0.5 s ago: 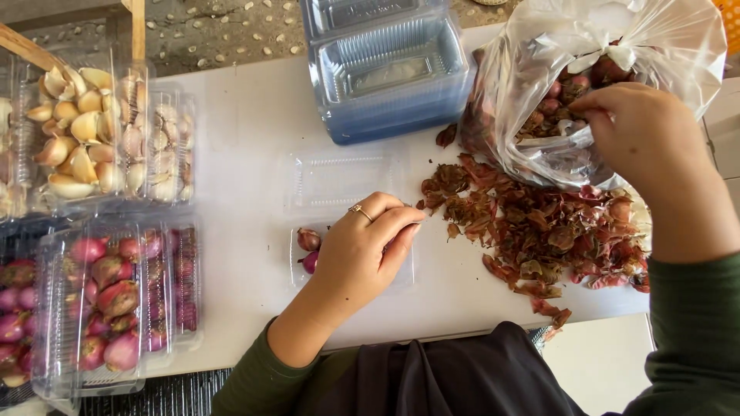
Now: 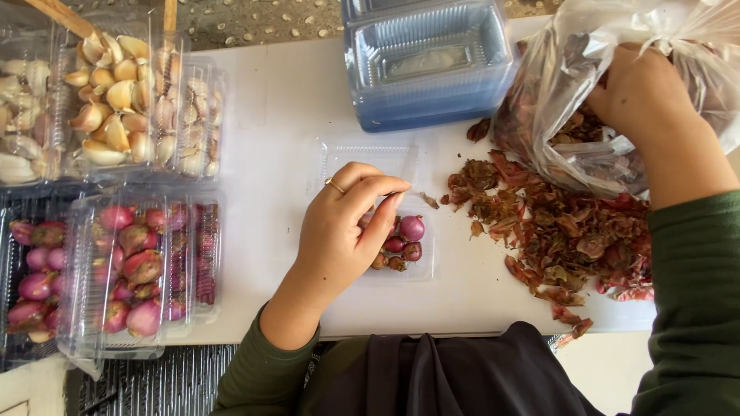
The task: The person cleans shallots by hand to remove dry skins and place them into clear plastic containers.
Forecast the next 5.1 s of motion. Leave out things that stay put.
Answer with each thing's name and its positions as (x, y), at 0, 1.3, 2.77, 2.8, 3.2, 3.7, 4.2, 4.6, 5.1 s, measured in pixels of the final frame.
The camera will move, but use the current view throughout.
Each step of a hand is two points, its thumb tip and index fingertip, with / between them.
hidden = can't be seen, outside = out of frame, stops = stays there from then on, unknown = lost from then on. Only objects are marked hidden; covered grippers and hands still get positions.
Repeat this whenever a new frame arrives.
left hand: (390, 197)/(405, 189) (482, 213)/(482, 179) (470, 212)/(488, 167) (470, 213)/(489, 168) (472, 213)/(488, 178) (469, 216)/(479, 167) (480, 220)/(490, 188) (477, 220)/(477, 181) (480, 214)/(479, 185)
right hand: (593, 99)/(620, 98) (500, 197)/(495, 174) (482, 207)/(487, 203) (485, 204)/(487, 206) (525, 177)/(521, 186) (489, 202)/(492, 196) (544, 170)/(544, 162) (491, 207)/(493, 193) (497, 220)/(495, 215)

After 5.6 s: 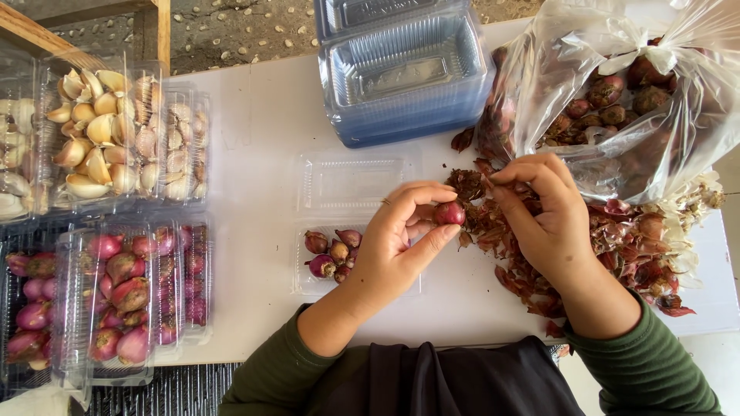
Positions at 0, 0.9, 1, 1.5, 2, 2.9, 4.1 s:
small red shallot: (450, 214) (353, 252) (353, 252) (353, 252) (353, 252) hidden hidden
clear plastic clamshell container of small shallots: (351, 222) (351, 222) (351, 222) (351, 222) (335, 254) (347, 264) outside
left hand: (456, 226)/(452, 196) (274, 264)/(271, 248) (270, 263)/(267, 247) (290, 266)/(267, 225) (253, 270)/(223, 225) (289, 315)/(267, 314) (30, 408)/outside
right hand: (499, 183)/(503, 179) (395, 268)/(375, 259) (387, 271)/(362, 261) (401, 217)/(405, 189) (380, 225)/(379, 174) (401, 265)/(411, 263) outside

